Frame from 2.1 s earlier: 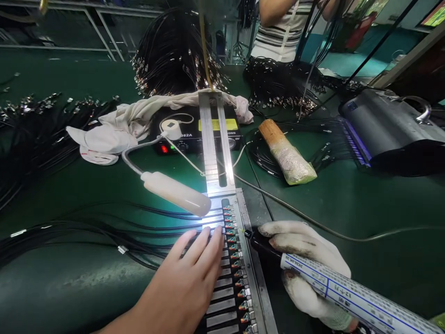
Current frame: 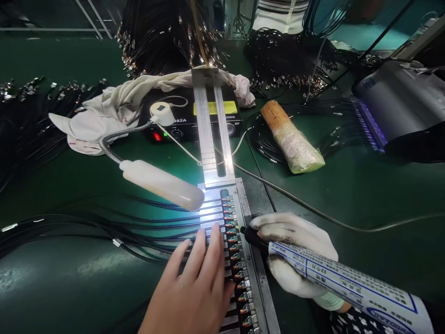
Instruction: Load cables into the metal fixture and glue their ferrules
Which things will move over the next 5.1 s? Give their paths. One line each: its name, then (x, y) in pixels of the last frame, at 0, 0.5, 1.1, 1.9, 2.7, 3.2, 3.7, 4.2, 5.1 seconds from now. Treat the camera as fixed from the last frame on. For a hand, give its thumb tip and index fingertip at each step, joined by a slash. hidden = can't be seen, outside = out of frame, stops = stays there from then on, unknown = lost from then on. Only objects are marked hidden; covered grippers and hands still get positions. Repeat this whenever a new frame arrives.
white and blue glue tube with black nozzle: (335, 277) (336, 277) (358, 293) (343, 292) (342, 291) (342, 291) (347, 297) (343, 313) (342, 309)
left hand: (235, 279)/(227, 242) (233, 276)/(227, 240) (234, 277)/(227, 241) (234, 285)/(228, 248) (232, 289)/(230, 256) (232, 285)/(229, 251) stops
right hand: (267, 256)/(259, 237) (267, 257)/(261, 240) (281, 260)/(273, 241) (270, 265)/(261, 248) (270, 264)/(261, 246) (270, 262)/(262, 246) (278, 271)/(268, 252) (274, 277)/(263, 260) (278, 284)/(268, 261)

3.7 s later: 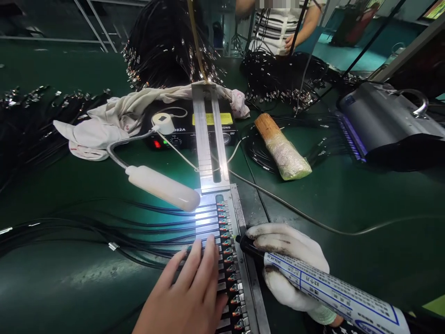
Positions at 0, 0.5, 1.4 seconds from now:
white and blue glue tube with black nozzle: (325, 289) (323, 304) (322, 301)
right hand: (267, 270)/(258, 251) (263, 275)/(253, 259) (267, 283)/(258, 261)

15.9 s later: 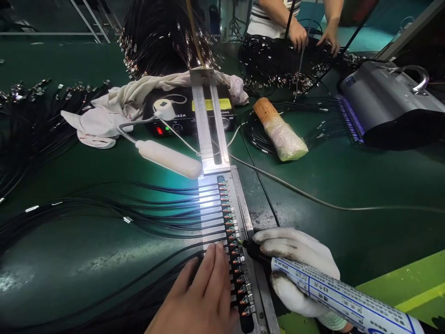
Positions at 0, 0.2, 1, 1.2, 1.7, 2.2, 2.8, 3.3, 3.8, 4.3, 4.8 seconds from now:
white and blue glue tube with black nozzle: (332, 294) (332, 293) (345, 315) (342, 323) (337, 315) (340, 312) (340, 314) (340, 313) (337, 308) (347, 316) outside
right hand: (271, 271)/(263, 252) (271, 270)/(262, 250) (284, 290)/(273, 262) (282, 298)/(270, 269) (273, 284)/(264, 261) (275, 286)/(265, 263) (276, 288)/(266, 263) (275, 291)/(265, 263) (273, 283)/(264, 260) (278, 290)/(270, 261) (276, 308)/(268, 274)

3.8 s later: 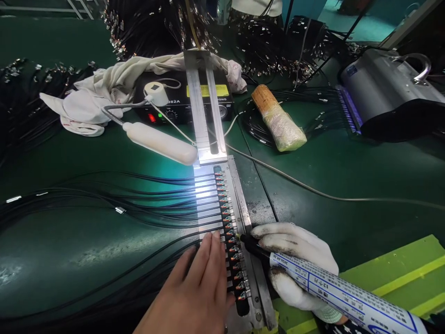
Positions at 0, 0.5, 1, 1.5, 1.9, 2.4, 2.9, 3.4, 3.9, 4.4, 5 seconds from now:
white and blue glue tube with black nozzle: (331, 290) (342, 298) (342, 320) (342, 318) (348, 322) (346, 319) (342, 313) (346, 319) (347, 321) outside (351, 333)
left hand: (235, 297)/(230, 256) (233, 298)/(228, 254) (237, 318)/(232, 268) (238, 317)/(234, 267) (241, 320)/(233, 267) (238, 321)/(232, 269) (237, 317)/(234, 269) (238, 313)/(234, 266) (237, 310)/(233, 265) (230, 328)/(235, 282) (235, 318)/(236, 278)
right hand: (269, 269)/(261, 248) (274, 276)/(267, 248) (272, 293)/(264, 261) (274, 291)/(265, 261) (274, 296)/(266, 264) (275, 291)/(266, 263) (273, 288)/(265, 260) (276, 296)/(267, 265) (275, 294)/(268, 263) (282, 312)/(271, 279) (277, 301)/(268, 270)

